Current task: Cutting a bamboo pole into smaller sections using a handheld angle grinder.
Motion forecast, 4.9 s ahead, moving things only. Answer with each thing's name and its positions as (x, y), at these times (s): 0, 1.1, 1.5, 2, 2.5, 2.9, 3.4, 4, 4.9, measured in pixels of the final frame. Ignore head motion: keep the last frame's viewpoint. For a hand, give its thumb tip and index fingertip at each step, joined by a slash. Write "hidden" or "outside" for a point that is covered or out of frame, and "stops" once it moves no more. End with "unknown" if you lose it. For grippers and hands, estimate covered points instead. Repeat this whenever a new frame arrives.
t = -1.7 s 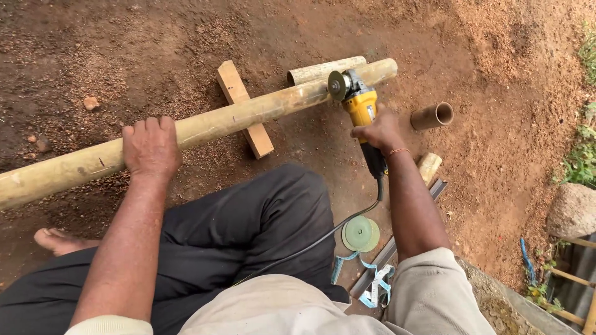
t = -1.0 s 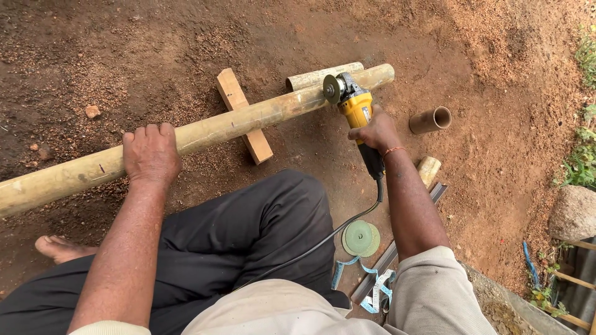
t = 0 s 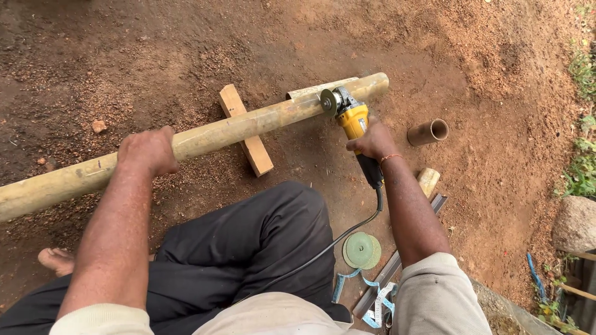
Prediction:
long bamboo-colored pole: (196, 141) (199, 143) (200, 145) (223, 163) (205, 179) (205, 179) (189, 144) (190, 138) (190, 132)
yellow angle grinder: (355, 125) (359, 121) (360, 125) (396, 154) (409, 203) (401, 204) (397, 168) (364, 138) (355, 143)
short pale tube with angled end: (320, 88) (320, 88) (320, 88) (320, 88) (328, 75) (314, 60) (191, 58) stops
left hand: (172, 168)/(168, 147) (176, 173)/(181, 151) (178, 176)/(177, 156) (236, 161)/(212, 135) (313, 102)/(301, 66) (303, 76)/(288, 69) (204, 170)/(180, 135) (176, 160)/(174, 142) (180, 163)/(170, 139)
right hand: (350, 149)/(366, 126) (351, 145)/(368, 122) (354, 149)/(371, 126) (378, 168)/(392, 151) (392, 208)/(405, 194) (387, 208)/(400, 194) (380, 185)/(389, 166) (353, 162)/(374, 136) (343, 163)/(359, 143)

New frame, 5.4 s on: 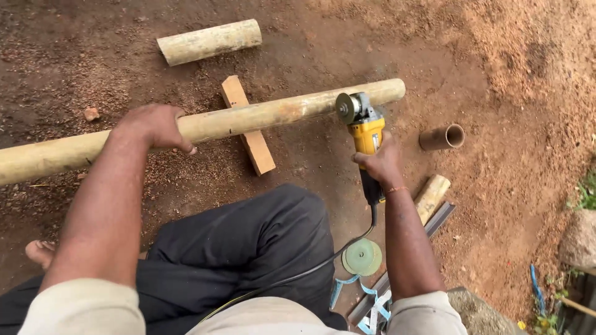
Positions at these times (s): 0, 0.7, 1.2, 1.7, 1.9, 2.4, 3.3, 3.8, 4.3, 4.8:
long bamboo-colored pole: (205, 127) (206, 125) (205, 127) (205, 130) (205, 130) (204, 134) (203, 139) (205, 142) (205, 146) (205, 148)
left hand: (192, 156)/(185, 127) (196, 150)/(183, 127) (197, 152)/(182, 126) (198, 158)/(186, 129) (198, 159)/(186, 129) (204, 162)/(186, 139) (197, 148)/(186, 130) (199, 163)/(191, 133) (191, 166)/(181, 140) (186, 150)/(186, 131)

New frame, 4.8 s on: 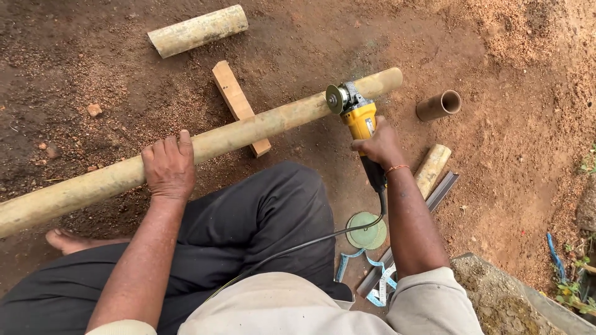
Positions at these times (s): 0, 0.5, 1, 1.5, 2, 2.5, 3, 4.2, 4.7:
long bamboo-colored pole: (203, 146) (204, 147) (203, 147) (204, 142) (203, 139) (203, 142) (203, 137) (186, 133) (147, 150)
yellow angle grinder: (361, 124) (360, 123) (359, 122) (360, 119) (360, 117) (359, 117) (361, 116) (370, 129) (370, 153)
left hand: (184, 150)/(181, 130) (185, 153)/(181, 135) (188, 160)/(180, 135) (193, 168)/(182, 141) (189, 166)/(182, 142) (189, 172)/(185, 141) (186, 168)/(192, 142) (196, 161)/(192, 128) (192, 152)/(197, 128)
right hand: (353, 147)/(370, 127) (352, 147)/(370, 126) (353, 147)/(369, 125) (353, 145)/(372, 122) (354, 144)/(373, 120) (352, 142)/(373, 118) (355, 142)/(374, 119) (360, 151)/(377, 130) (358, 168)/(374, 150)

